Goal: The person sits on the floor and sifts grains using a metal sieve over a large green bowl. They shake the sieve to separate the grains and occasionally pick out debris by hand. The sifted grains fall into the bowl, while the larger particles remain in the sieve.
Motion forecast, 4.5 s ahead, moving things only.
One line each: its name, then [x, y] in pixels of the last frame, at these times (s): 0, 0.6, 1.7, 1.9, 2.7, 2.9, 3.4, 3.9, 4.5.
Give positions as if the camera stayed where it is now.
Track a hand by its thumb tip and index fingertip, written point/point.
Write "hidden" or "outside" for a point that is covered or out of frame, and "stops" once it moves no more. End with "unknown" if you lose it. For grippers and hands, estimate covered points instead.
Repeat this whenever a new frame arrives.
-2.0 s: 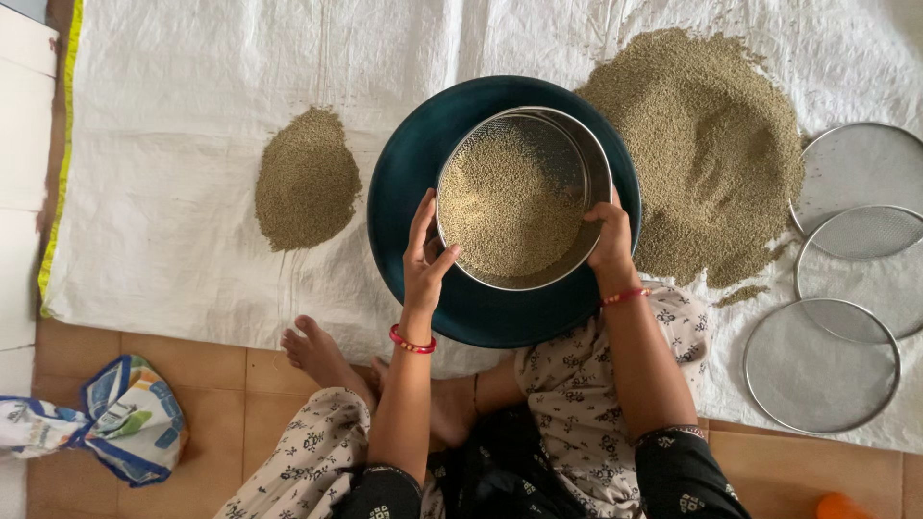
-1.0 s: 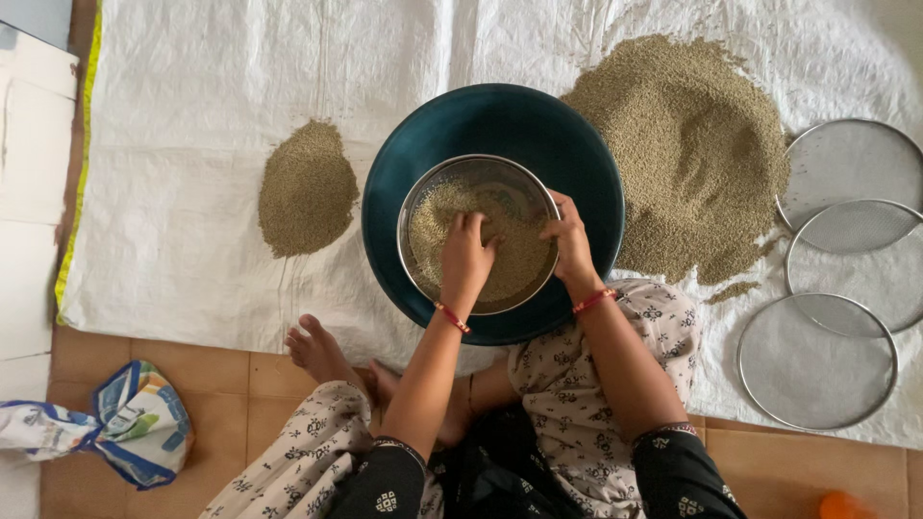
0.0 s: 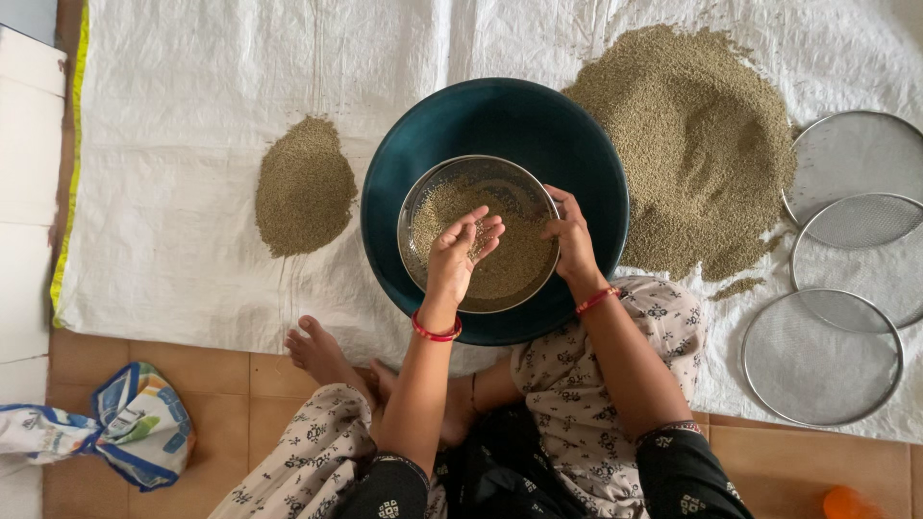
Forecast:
left hand: [471, 225]/[485, 210] [492, 244]/[482, 232] [482, 229]/[509, 218] [477, 230]/[504, 214] [462, 228]/[472, 249] [452, 225]/[464, 250] [476, 237]/[481, 208] [449, 225]/[461, 242] [464, 231]/[473, 224]

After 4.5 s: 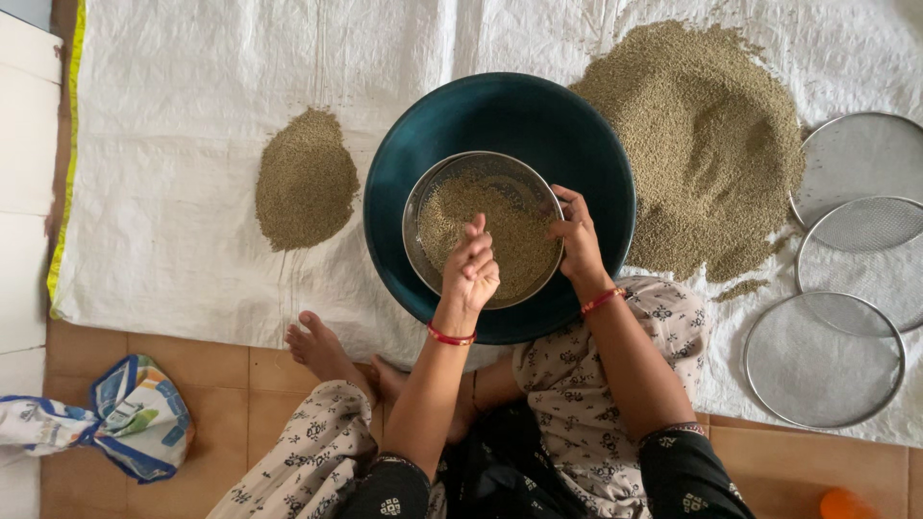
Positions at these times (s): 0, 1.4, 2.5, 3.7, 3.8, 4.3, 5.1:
metal sieve with grains: [483, 231] [517, 203] [512, 213] [477, 250] [479, 251] [483, 250] [488, 250]
large green bowl: [499, 208] [499, 208] [474, 229] [491, 227] stops
white woven tarp with yellow edge: [437, 159] [437, 159] [437, 159] [437, 159] [437, 159] [473, 157] [445, 174]
left hand: [469, 228]/[479, 222] [433, 245]/[398, 219] [353, 261]/[347, 234] [372, 231]/[382, 215] [358, 239]/[362, 221] [268, 286]/[263, 307] [256, 271]/[197, 300]
right hand: [551, 230]/[552, 189] [559, 252]/[571, 217] [558, 273]/[576, 221] [533, 298]/[543, 247] [535, 300]/[539, 250] [536, 301]/[546, 249] [538, 305]/[556, 248]

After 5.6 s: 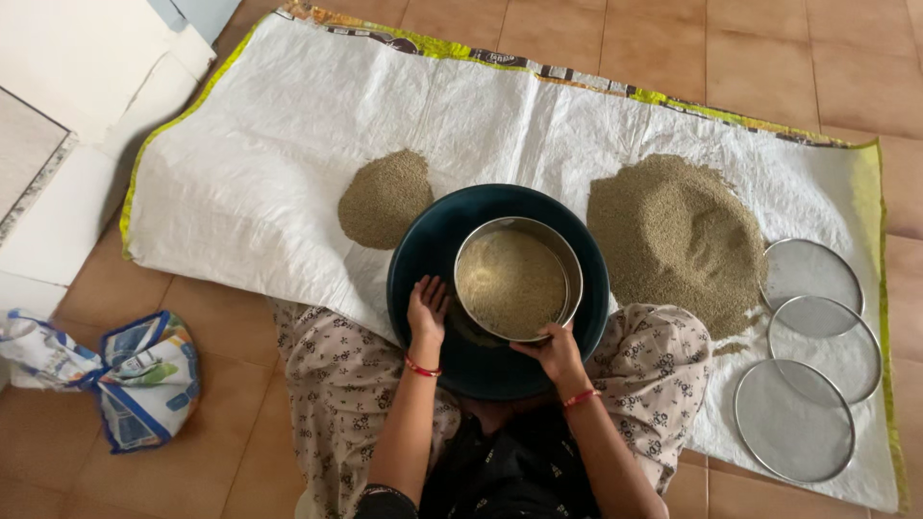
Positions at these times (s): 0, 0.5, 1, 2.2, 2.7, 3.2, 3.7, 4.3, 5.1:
metal sieve with grains: [518, 280] [505, 289] [495, 298] [500, 287] [494, 293] [514, 277] [512, 286] [520, 287] [506, 296]
left hand: [413, 286]/[426, 275] [410, 282]/[422, 273] [415, 282]/[432, 275] [405, 281]/[428, 271] [411, 285]/[437, 273] [417, 289]/[438, 281] [415, 293]/[434, 286] [419, 295]/[442, 289] [424, 294]/[448, 288]

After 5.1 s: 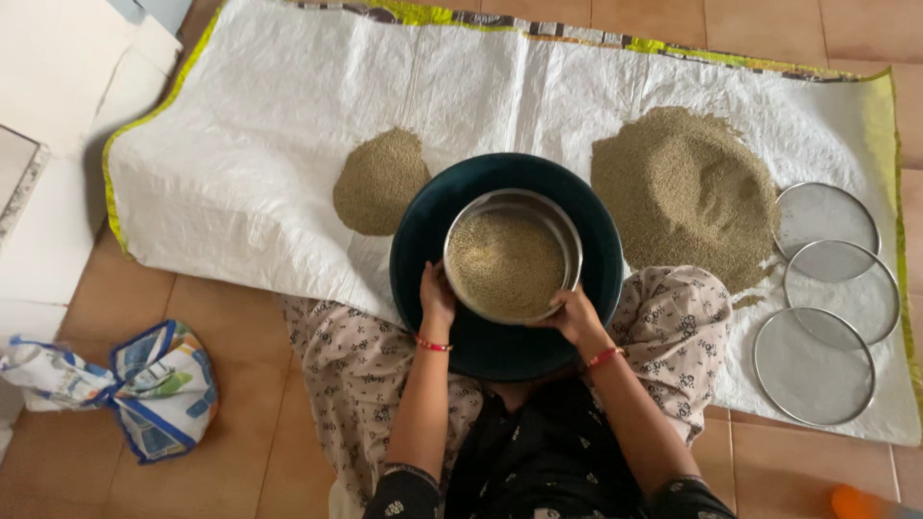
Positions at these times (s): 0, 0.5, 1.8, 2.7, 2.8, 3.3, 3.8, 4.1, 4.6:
right hand: [552, 299]/[560, 271] [547, 302]/[547, 266] [519, 270]/[520, 259] [464, 297]/[468, 290] [465, 297]/[468, 292] [486, 282]/[486, 280] [562, 248]/[556, 228] [532, 291]/[522, 267] [482, 331]/[449, 320]

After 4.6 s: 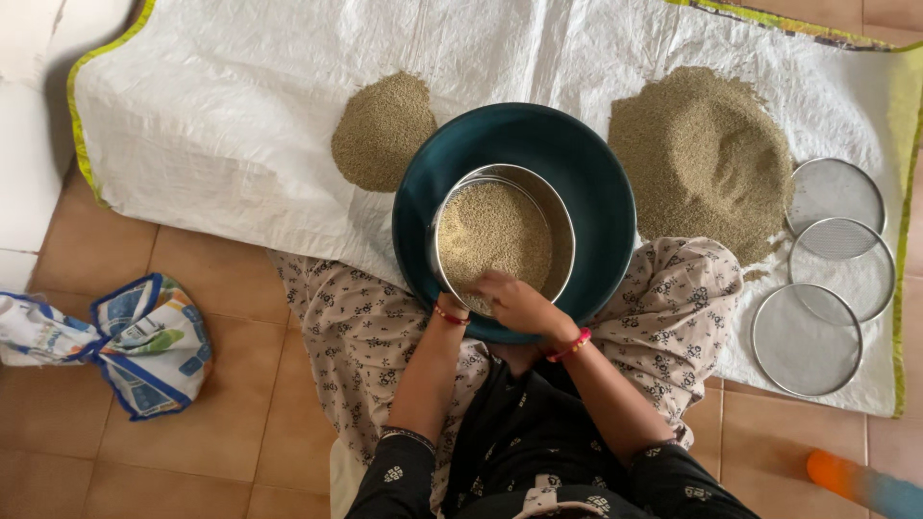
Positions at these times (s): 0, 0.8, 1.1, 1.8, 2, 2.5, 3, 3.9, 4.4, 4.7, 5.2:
metal sieve with grains: hidden hidden hidden hidden hidden hidden hidden hidden [492, 243] [532, 227] [538, 228]
right hand: [496, 301]/[460, 288] [519, 214]/[521, 182] [479, 270]/[452, 264] [532, 228]/[517, 199] [539, 267]/[536, 245] [516, 323]/[497, 329] [571, 237]/[565, 206] [534, 332]/[534, 337] [538, 279]/[541, 256] [581, 272]/[599, 230] [598, 244]/[611, 224]

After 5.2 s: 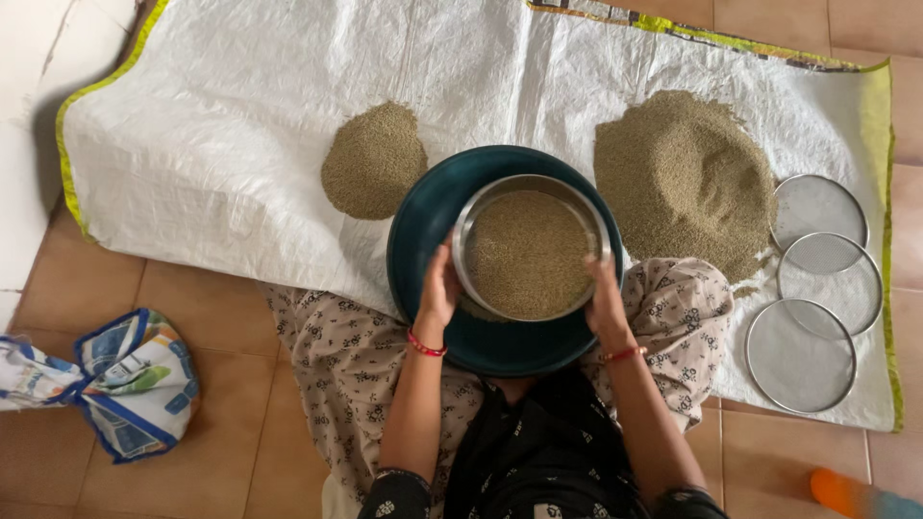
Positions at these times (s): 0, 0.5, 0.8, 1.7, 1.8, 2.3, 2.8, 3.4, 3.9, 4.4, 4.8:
metal sieve with grains: [531, 248] [494, 249] [488, 244] [485, 244] [498, 244] [503, 239] [508, 237] [491, 239] [504, 238] [494, 240] [530, 234]
left hand: [437, 244]/[451, 233] [414, 248]/[429, 232] [410, 243]/[426, 232] [403, 238]/[424, 218] [420, 238]/[436, 218] [412, 238]/[429, 219] [421, 239]/[436, 222] [406, 230]/[423, 213] [405, 232]/[424, 217] [412, 231]/[425, 213] [434, 231]/[446, 218]
right hand: [588, 260]/[600, 243] [590, 251]/[559, 235] [583, 253]/[557, 231] [579, 257]/[551, 236] [590, 248]/[560, 230] [590, 247]/[569, 220] [589, 239]/[570, 220] [587, 244]/[553, 227] [586, 245]/[562, 225] [589, 242]/[554, 226] [606, 230]/[570, 223]

